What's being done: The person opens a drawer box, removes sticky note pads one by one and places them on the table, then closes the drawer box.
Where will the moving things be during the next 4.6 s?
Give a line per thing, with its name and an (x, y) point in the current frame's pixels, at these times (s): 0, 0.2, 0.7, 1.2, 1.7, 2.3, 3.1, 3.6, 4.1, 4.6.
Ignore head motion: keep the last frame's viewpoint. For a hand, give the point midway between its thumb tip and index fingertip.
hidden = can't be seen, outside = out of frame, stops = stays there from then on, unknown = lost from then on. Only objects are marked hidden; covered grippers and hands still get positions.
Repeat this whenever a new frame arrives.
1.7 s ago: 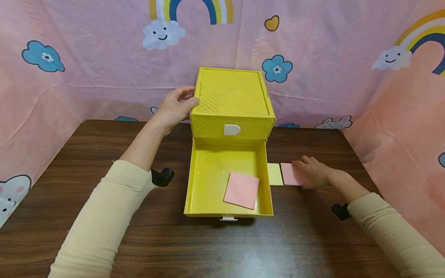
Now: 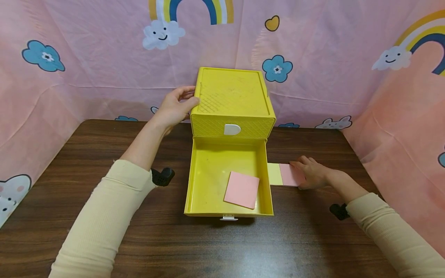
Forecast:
right hand: (287, 174) (287, 174) (283, 170) (282, 161) (277, 160) (270, 163) (250, 175) (242, 177) (231, 182) (224, 186)

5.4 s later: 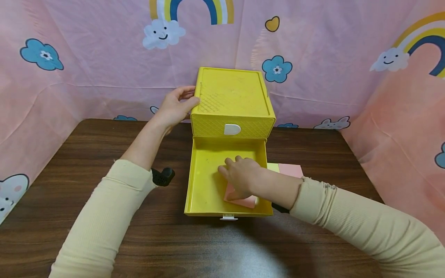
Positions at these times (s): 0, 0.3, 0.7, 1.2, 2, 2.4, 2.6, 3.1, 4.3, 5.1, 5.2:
pink sticky note pad: (241, 190) (241, 190) (241, 191) (241, 190) (241, 187) (241, 185) (241, 184) (245, 179) (265, 169) (290, 162) (291, 162)
right hand: (219, 186) (216, 185) (216, 186) (217, 185) (220, 181) (220, 182) (220, 182) (224, 178) (244, 167) (270, 157) (272, 157)

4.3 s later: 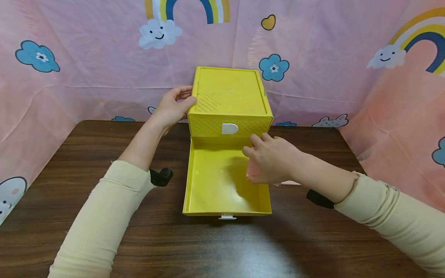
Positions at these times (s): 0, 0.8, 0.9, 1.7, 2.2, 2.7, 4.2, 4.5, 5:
pink sticky note pad: (263, 168) (288, 160) (289, 160) (300, 162) (306, 165) (309, 168) (315, 174) stops
right hand: (242, 166) (268, 156) (270, 155) (280, 155) (286, 157) (290, 159) (301, 160) stops

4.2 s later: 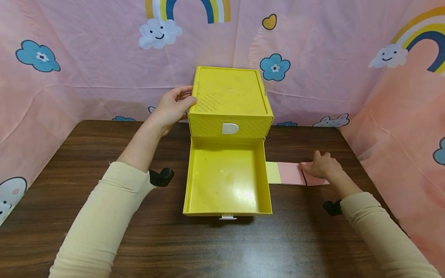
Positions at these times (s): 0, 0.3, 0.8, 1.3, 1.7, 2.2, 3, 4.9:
right hand: (302, 160) (303, 161) (305, 160) (305, 161) (304, 161) (304, 161) (303, 159) (286, 154)

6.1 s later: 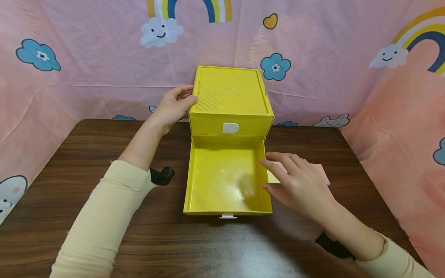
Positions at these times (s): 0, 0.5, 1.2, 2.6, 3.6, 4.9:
right hand: (256, 172) (241, 190) (222, 213) (220, 219) (223, 215) (222, 213)

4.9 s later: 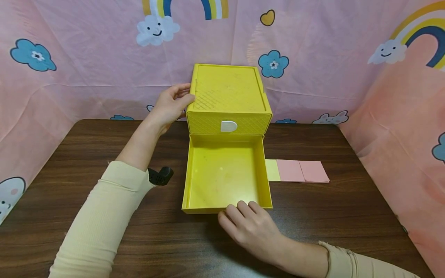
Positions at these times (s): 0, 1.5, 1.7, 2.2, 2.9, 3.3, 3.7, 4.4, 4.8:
yellow plastic drawer: (227, 173) (227, 161) (227, 160) (228, 157) (228, 152) (228, 150) (228, 148) stops
right hand: (221, 212) (225, 186) (225, 182) (223, 177) (220, 168) (219, 161) (219, 157) (221, 146) (221, 144)

